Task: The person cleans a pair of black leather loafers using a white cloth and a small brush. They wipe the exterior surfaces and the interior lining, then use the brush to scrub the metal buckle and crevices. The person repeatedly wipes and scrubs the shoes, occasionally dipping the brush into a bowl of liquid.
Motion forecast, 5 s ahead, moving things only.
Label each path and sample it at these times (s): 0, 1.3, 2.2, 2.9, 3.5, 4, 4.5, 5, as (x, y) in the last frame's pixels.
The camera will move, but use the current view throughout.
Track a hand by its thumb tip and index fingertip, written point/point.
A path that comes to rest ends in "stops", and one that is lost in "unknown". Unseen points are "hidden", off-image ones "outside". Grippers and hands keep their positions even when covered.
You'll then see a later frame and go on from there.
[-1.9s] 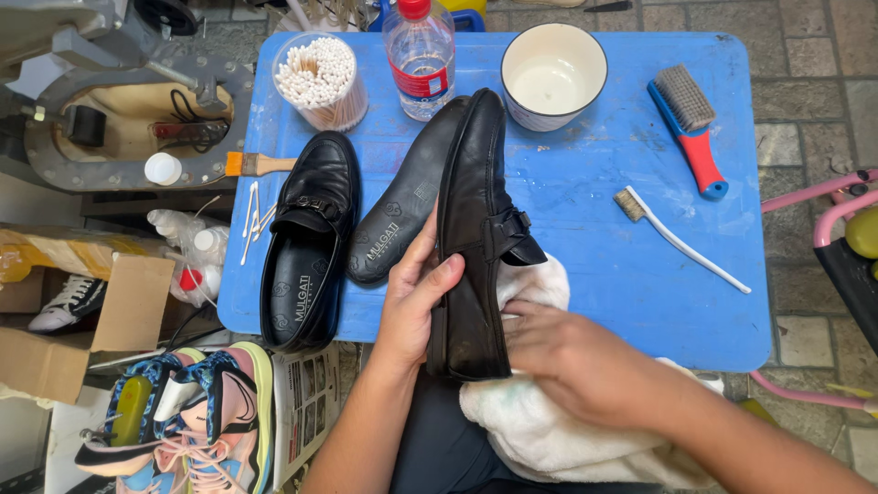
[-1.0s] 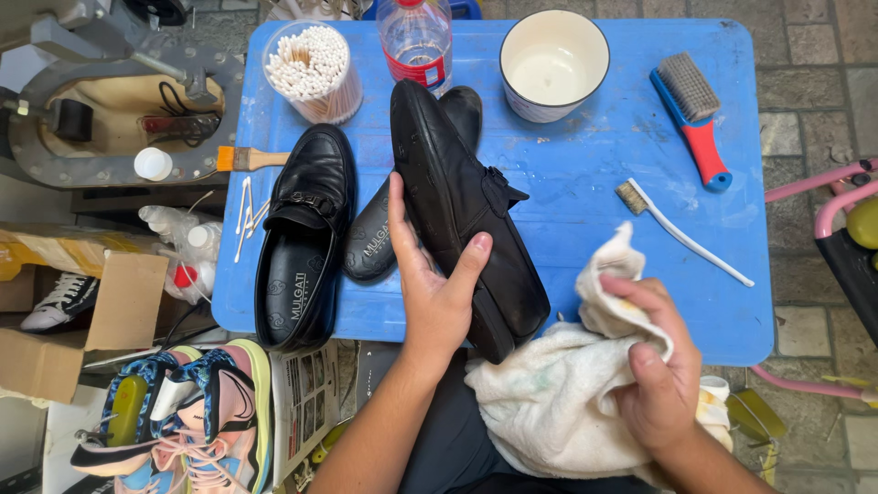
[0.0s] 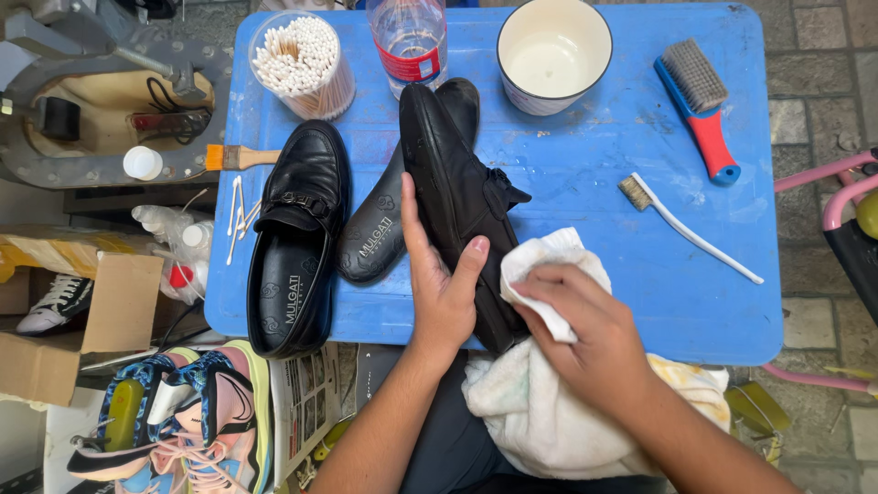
black leather loafer with pale lining: (461, 213) (474, 265) (470, 262) (477, 267) (467, 290) (473, 281) (496, 252) (497, 272)
white cloth: (569, 377) (594, 377) (590, 377) (593, 375) (601, 384) (592, 381) (587, 394) (585, 399)
left hand: (483, 240)/(408, 175) (546, 332)/(545, 290) (535, 337)/(558, 311) (515, 306)/(547, 241) (533, 314)/(539, 237) (528, 309)/(535, 210) (528, 297)/(517, 191) (602, 311)/(579, 280)
right hand: (521, 314)/(520, 285) (604, 287)/(629, 272) (602, 280)/(625, 269) (615, 277)/(622, 253) (563, 319)/(573, 280) (603, 265)/(617, 240) (575, 308)/(584, 216) (547, 309)/(569, 211)

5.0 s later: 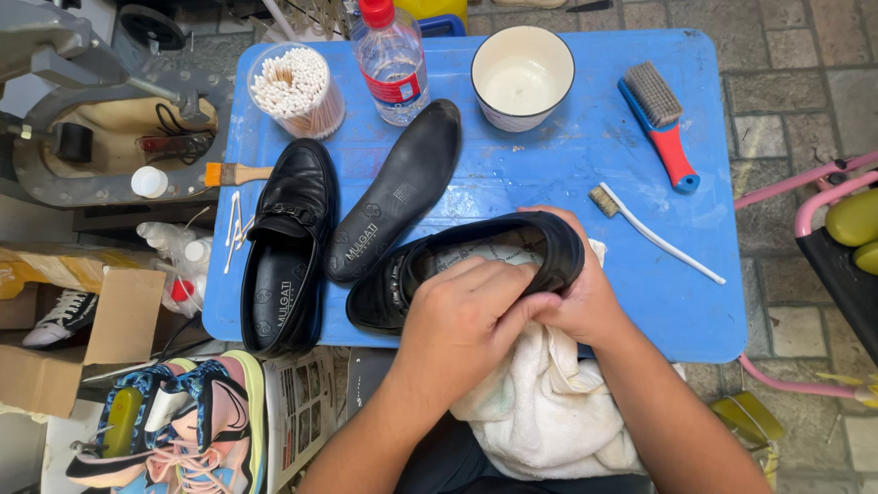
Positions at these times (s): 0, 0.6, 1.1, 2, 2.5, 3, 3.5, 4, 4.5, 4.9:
black leather loafer with pale lining: (464, 272) (537, 245) (560, 242) (569, 239) (558, 237) (576, 221) (597, 211) (664, 205) (648, 192) (510, 176)
black leather loafer with black insole: (289, 244) (289, 244) (289, 244) (289, 244) (289, 244) (297, 242) (281, 271) (411, 313) (439, 261) (439, 261)
white cloth: (551, 391) (528, 385) stops
left hand: (551, 301)/(531, 274) (438, 338)/(402, 258) (485, 311)/(440, 241) (475, 284)/(456, 238) (472, 292)/(472, 258) (275, 266)/(251, 232) (247, 307)/(228, 277) (375, 355)/(392, 350) (498, 364)/(482, 312) (427, 255)/(426, 185)
right hand: (515, 307)/(532, 216) (625, 246)/(605, 174) (684, 226)/(604, 181) (612, 237)/(561, 221) (581, 240)/(551, 217) (624, 213)/(570, 181) (664, 207)/(582, 172) (719, 232)/(664, 199) (715, 206)/(653, 191) (540, 254)/(528, 204)

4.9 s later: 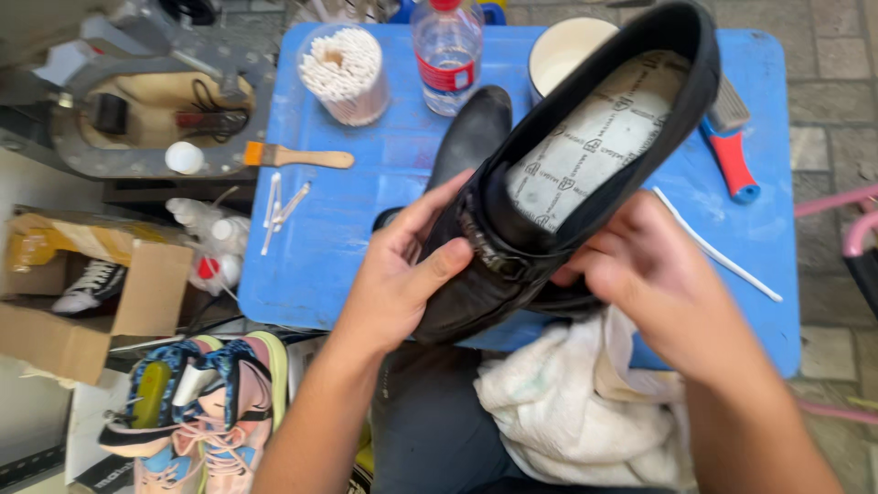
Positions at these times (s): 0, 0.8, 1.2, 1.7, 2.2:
black leather loafer with pale lining: (562, 176) (374, 216) (384, 235) (379, 238) (382, 244)
black leather loafer with black insole: (542, 295) (520, 242) (468, 233) (484, 238) (505, 227)
left hand: (474, 252)/(472, 180) (331, 271)/(328, 236) (372, 288)/(337, 253) (355, 291)/(317, 241) (412, 234)/(384, 228)
right hand: (593, 259)/(579, 206) (497, 131)/(475, 115) (480, 156)/(478, 130) (487, 374)/(497, 325) (542, 346)/(545, 318)

